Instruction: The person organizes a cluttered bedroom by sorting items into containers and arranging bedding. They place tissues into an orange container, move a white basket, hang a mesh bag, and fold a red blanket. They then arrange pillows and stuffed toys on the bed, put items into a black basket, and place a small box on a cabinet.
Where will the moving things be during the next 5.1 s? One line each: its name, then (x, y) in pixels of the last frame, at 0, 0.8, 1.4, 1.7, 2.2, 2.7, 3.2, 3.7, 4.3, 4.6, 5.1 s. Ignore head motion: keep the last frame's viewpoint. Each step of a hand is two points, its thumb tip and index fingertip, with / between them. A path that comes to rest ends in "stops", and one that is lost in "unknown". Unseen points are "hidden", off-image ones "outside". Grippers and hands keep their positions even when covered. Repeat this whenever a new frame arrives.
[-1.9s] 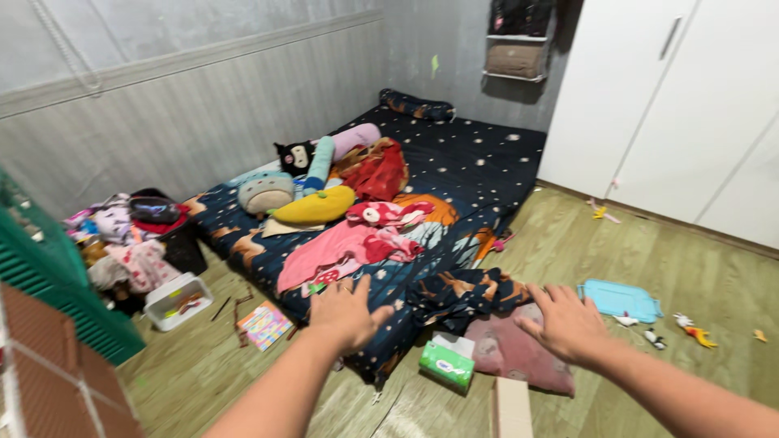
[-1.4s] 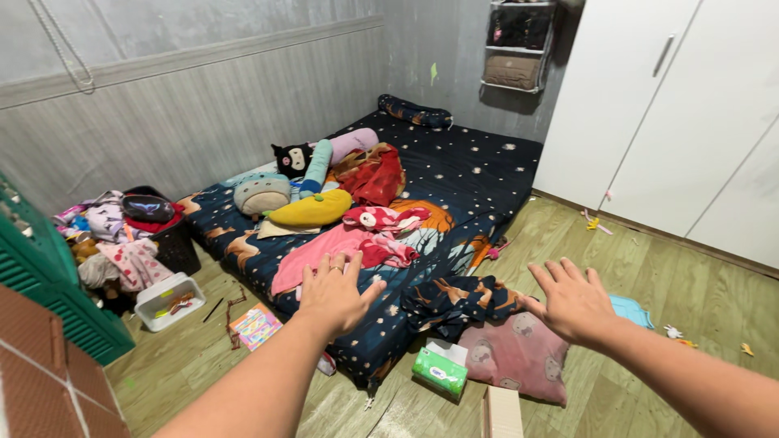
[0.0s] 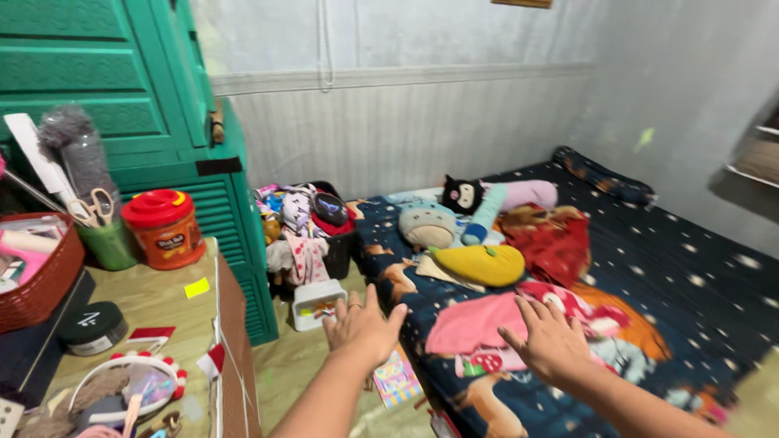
black pouch with mermaid tail print: (330, 209) (330, 209) (330, 209) (330, 209) (330, 209) (330, 209) (367, 208) (389, 241) hidden hidden hidden
red garment: (338, 225) (338, 225) (338, 225) (338, 225) (338, 225) (338, 225) (338, 225) (338, 225) (380, 231) (403, 230) (518, 273)
left hand: (401, 307)/(367, 285) (355, 252)/(335, 243) (379, 215)/(369, 203) (377, 219)/(366, 209) (353, 226)/(342, 218) (349, 229)/(343, 227) (362, 206)/(361, 205) (372, 211)/(369, 213) (386, 225)/(384, 223) (431, 207)/(430, 208) (492, 229)/(491, 231)
right hand: (501, 332)/(521, 295) (453, 237)/(469, 217) (442, 222)/(462, 210) (442, 225)/(460, 214) (428, 229)/(442, 220) (412, 239)/(424, 232) (421, 243)/(430, 238) (428, 238)/(438, 236) (429, 240)/(436, 236) (430, 233)/(440, 227) (543, 269)/(554, 273)

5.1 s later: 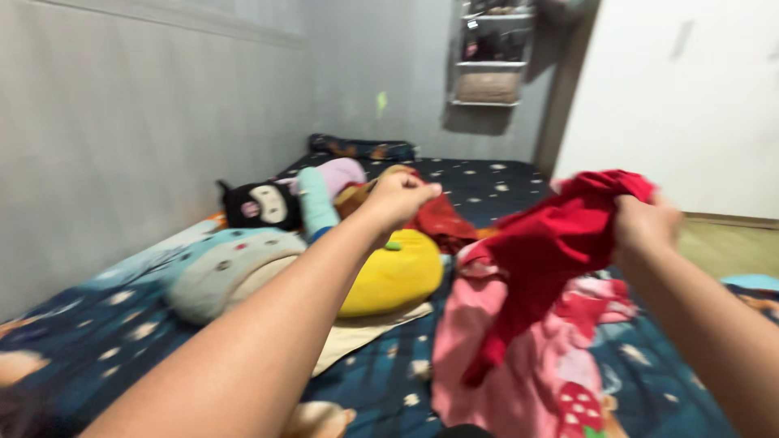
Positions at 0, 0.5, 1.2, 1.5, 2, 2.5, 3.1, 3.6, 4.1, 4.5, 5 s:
red garment: (554, 249) (763, 408) stops
bundle of pink fruit-print, grey and brown clothes: hidden hidden outside outside (275, 293) (563, 305) stops
left hand: (439, 188)/(428, 197) (412, 228)/(383, 203) outside outside (280, 177)/(266, 151) (442, 220)/(417, 188) (86, 314)/(35, 303) outside outside outside outside
right hand: (609, 205)/(628, 202) (536, 232)/(564, 198) (137, 377)/(126, 322) (86, 419)/(92, 347) (327, 223)/(321, 210) (672, 231)/(719, 214) (332, 258)/(340, 216) (193, 333)/(188, 286) (235, 319)/(246, 287) (304, 289)/(311, 277) (388, 254)/(389, 249)

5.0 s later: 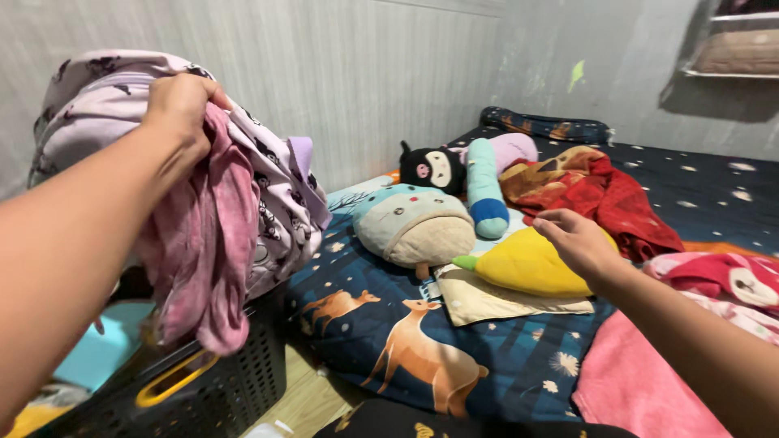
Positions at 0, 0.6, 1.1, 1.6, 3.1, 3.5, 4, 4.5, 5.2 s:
lilac cartoon-print backpack with pink cloth: (201, 189) (600, 321) (480, 264) stops
small white and yellow booklet: hidden hidden hidden hidden outside (257, 251) (364, 383) (351, 391) (351, 391)
teal toy box with clear lid: (103, 347) (103, 347) (103, 347) (103, 347) (103, 347) (103, 347) (103, 347) (60, 431) (299, 267)
left hand: (222, 94)/(213, 89) (719, 160)/(674, 123) (578, 256)/(556, 200) (328, 283)/(298, 244) (152, 436)/outside (192, 255)/(202, 260) (203, 393)/(185, 404) outside/(92, 379) (279, 247)/(295, 247)
right hand: (537, 222)/(536, 220) (766, 236)/outside (676, 276)/(705, 252) (458, 243)/(468, 215) (319, 336)/(315, 302) (346, 283)/(344, 265) (408, 252)/(412, 238) (389, 284)/(389, 265) (384, 236)/(376, 253)

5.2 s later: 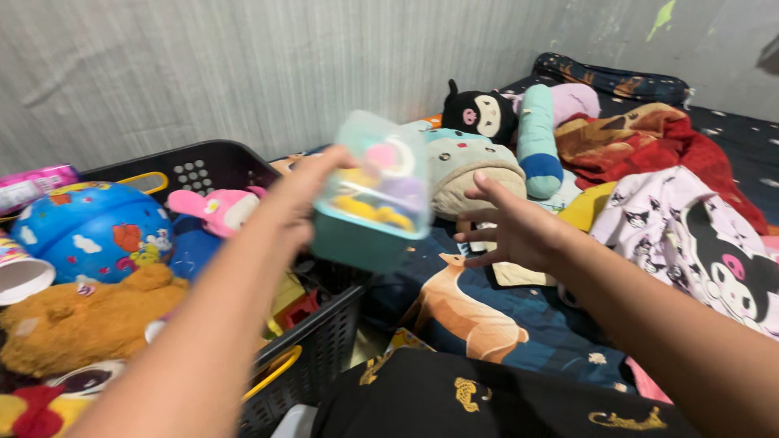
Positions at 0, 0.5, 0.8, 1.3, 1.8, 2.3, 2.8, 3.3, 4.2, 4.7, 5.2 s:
teal toy box with clear lid: (371, 195) (521, 265) (523, 289) (546, 294) (708, 330) outside outside hidden hidden hidden hidden
left hand: (354, 166)/(371, 171) (488, 244)/(488, 233) (497, 283)/(488, 260) (530, 292)/(484, 246) (664, 310)/(559, 243) outside outside unknown
right hand: (479, 181)/(462, 200) (543, 248)/(516, 256) (516, 277)/(531, 277) (553, 285)/(585, 268) (674, 310)/(713, 254) outside unknown

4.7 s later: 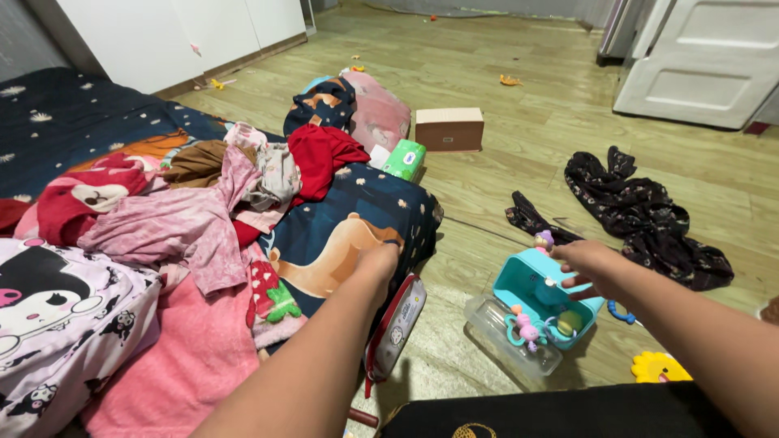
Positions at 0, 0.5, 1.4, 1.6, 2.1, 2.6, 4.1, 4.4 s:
left hand: (398, 239)/(382, 249) (321, 247)/(276, 229) unknown
right hand: (550, 253)/(556, 254) (418, 216)/(436, 182) outside outside outside outside outside outside

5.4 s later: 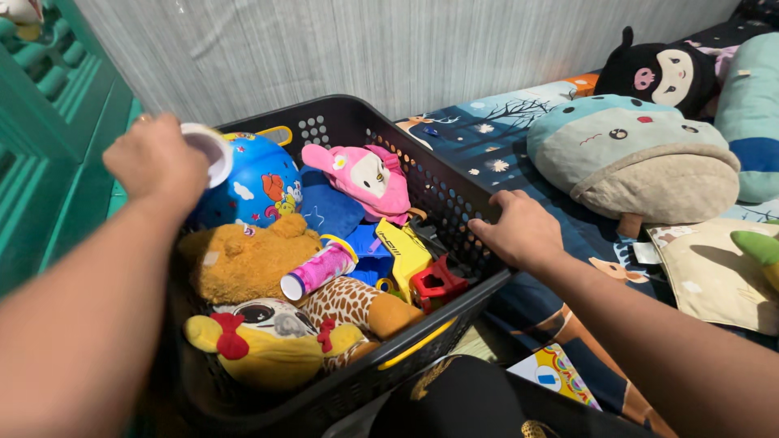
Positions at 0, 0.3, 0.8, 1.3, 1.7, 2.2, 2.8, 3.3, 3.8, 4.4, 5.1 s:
pink printed plastic cup: (202, 156) (271, 227) (300, 249) (316, 294) (321, 306) (268, 311) (305, 264) (304, 303) (303, 360) (300, 380) (298, 358)
pink printed plastic cup: hidden (255, 259) (289, 263) (295, 299) (298, 311) (300, 303) (325, 253) (324, 276) (323, 321) hidden hidden
pink printed cup with yellow handle: (319, 270) (319, 270) (319, 270) (339, 255) (354, 243) (435, 276) (386, 231) (376, 207) (420, 178) (380, 268) (355, 248)
black plastic basket with yellow handles: (329, 258) (325, 260) (329, 264) (322, 266) (326, 266) (333, 260) (339, 260) (338, 263) (290, 293) stops
left hand: (195, 154)/(181, 139) (273, 206)/(259, 195) (311, 228)/(302, 233) (367, 260)/(339, 268) (377, 251)/(355, 256) (419, 303)/(406, 294) (372, 240)/(362, 227) (366, 230)/(349, 196) (399, 204)/(383, 187) (366, 313)/(347, 286) (338, 277)/(339, 273)
right hand: (473, 225)/(496, 205) (472, 224)/(493, 204) (478, 222)/(495, 204) (482, 223)/(496, 211) (485, 220)/(497, 214) (488, 215)/(500, 209) (494, 214)/(504, 207) (490, 211)/(494, 205) (430, 163)/(439, 163) (387, 259)/(391, 249) (370, 244)/(380, 240)

